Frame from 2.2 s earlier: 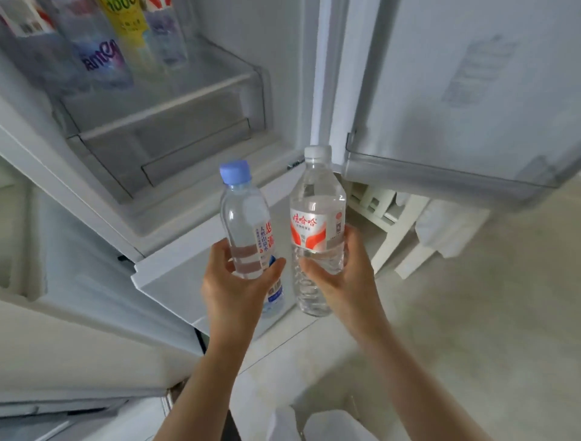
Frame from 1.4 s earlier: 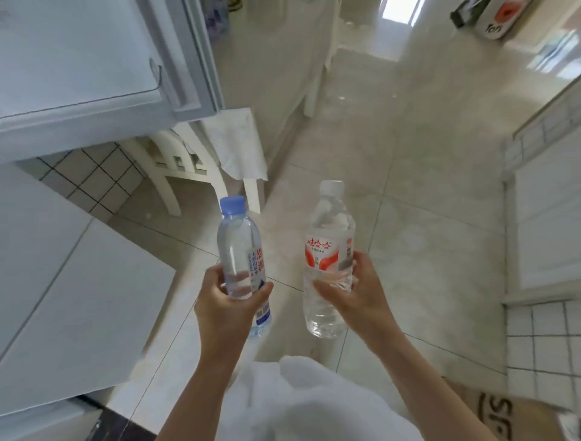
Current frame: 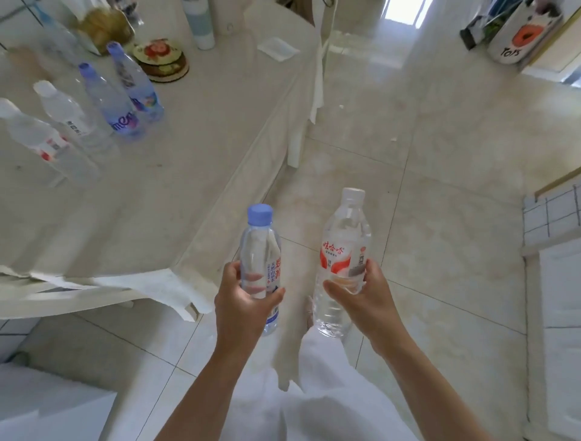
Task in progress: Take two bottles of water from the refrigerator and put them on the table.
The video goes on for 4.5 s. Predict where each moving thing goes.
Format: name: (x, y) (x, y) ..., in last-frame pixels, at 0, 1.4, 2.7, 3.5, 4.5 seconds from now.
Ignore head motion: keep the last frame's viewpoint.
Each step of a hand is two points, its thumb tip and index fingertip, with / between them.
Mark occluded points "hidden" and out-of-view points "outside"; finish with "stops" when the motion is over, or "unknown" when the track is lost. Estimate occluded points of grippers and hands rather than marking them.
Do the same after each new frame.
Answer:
blue-capped water bottle with white label: (260, 266) (145, 133) (153, 139) (145, 132) (145, 132)
red-label Wahaha water bottle: (342, 264) (164, 56) (153, 79) (155, 72) hidden
left hand: (284, 291)/(252, 272) (157, 103)/(133, 106) (155, 118)/(133, 123) (201, 150)/(193, 141) (346, 325)/(339, 324)
right hand: (323, 286)/(341, 266) (176, 94)/(172, 68) (167, 105)/(166, 92) (219, 117)/(210, 112) (311, 284)/(295, 295)

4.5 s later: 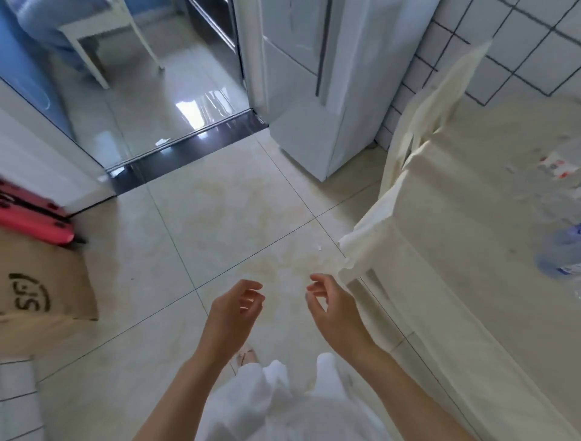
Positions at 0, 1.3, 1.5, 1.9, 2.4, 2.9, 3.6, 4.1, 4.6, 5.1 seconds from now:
left hand: (259, 300)/(264, 292) (170, 75)/(173, 70) (178, 49)/(183, 43) outside outside outside outside outside outside outside
right hand: (308, 291)/(308, 275) (198, 65)/(206, 64) (206, 42)/(214, 41) outside outside outside outside outside outside outside

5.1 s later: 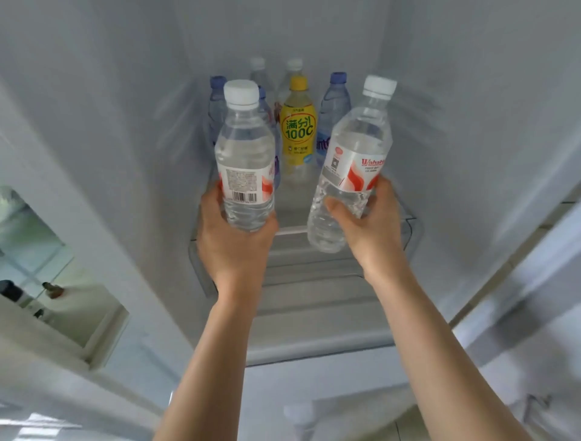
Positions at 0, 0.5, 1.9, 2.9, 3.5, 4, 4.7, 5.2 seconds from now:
red-label Wahaha water bottle: (246, 168) (262, 309) hidden outside outside outside outside outside
red-label Wahaha water bottle: (351, 166) (363, 369) hidden hidden outside outside outside outside
left hand: (274, 212)/(225, 180) outside/(222, 372) unknown
right hand: (326, 200)/(352, 178) outside/(361, 422) unknown

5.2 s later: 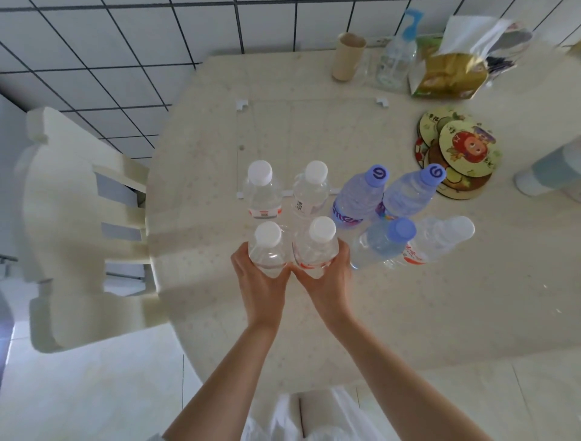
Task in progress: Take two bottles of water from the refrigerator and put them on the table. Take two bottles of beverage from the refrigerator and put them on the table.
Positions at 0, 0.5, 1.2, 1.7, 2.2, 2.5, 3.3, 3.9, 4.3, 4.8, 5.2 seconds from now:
left hand: (294, 266)/(253, 243) (269, 276)/(249, 256) outside outside outside outside outside outside outside outside outside
right hand: (289, 266)/(328, 240) (297, 275)/(326, 250) (338, 423)/(334, 404) outside outside outside outside outside outside outside outside

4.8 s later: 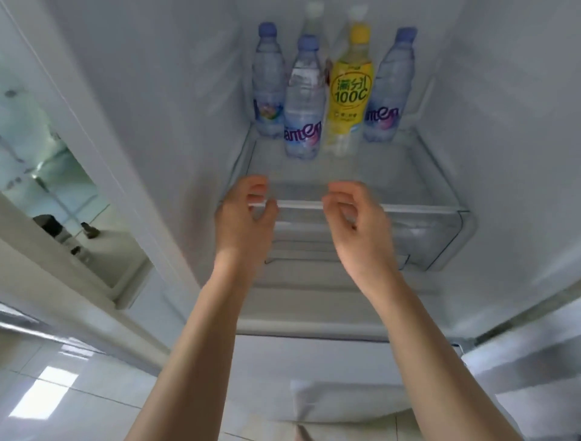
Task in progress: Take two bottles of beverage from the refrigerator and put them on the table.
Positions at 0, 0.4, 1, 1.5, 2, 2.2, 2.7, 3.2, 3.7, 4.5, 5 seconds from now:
purple-tinted Ganten water bottle: (305, 100) (305, 100) (307, 109) (297, 126) (296, 141) (299, 176) (297, 420) outside hidden hidden hidden
yellow 100C drink bottle: (350, 93) (350, 93) (353, 105) (359, 118) (393, 124) (400, 183) outside outside hidden hidden hidden
left hand: (270, 201)/(270, 181) (303, 145)/(283, 120) (329, 119)/(293, 96) (328, 132)/(285, 107) (330, 160)/(283, 127) (327, 219)/(277, 176) outside outside unknown
right hand: (327, 200)/(327, 188) (345, 121)/(362, 109) (335, 110)/(363, 89) (337, 120)/(372, 96) (357, 136)/(409, 101) (348, 209)/(411, 175) outside unknown

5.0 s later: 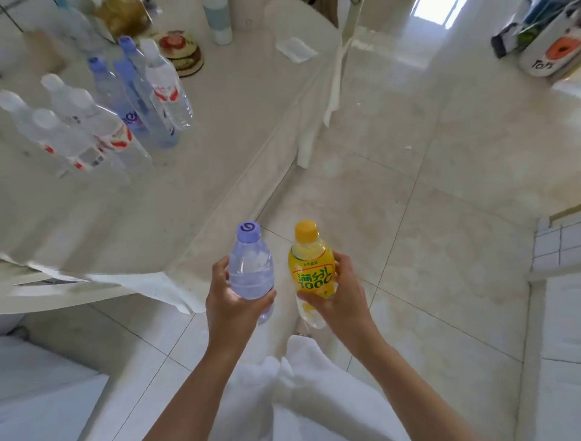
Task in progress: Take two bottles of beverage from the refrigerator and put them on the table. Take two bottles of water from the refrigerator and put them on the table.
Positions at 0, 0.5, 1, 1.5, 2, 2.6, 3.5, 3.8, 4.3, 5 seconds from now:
purple-tinted Ganten water bottle: (251, 271) (233, 208) (191, 139) (177, 122) (176, 128) (177, 128) (178, 124) (178, 124) (178, 124) hidden
yellow 100C drink bottle: (312, 273) (293, 184) (237, 110) (197, 88) (196, 96) (199, 100) (198, 100) (198, 100) (198, 100) hidden
left hand: (275, 292)/(242, 263) (258, 222)/(227, 205) (211, 145)/(193, 145) (196, 125)/(172, 116) (196, 126)/(167, 119) (196, 123)/(169, 123) (215, 172)/(211, 163) (264, 205)/(259, 199) (312, 319)/(303, 317) outside
right hand: (297, 296)/(320, 254) (284, 203)/(293, 168) (230, 128)/(235, 98) (197, 104)/(192, 77) (199, 111)/(190, 85) (200, 114)/(192, 89) (241, 141)/(236, 139) (272, 169)/(263, 168) (304, 287)/(290, 291) outside

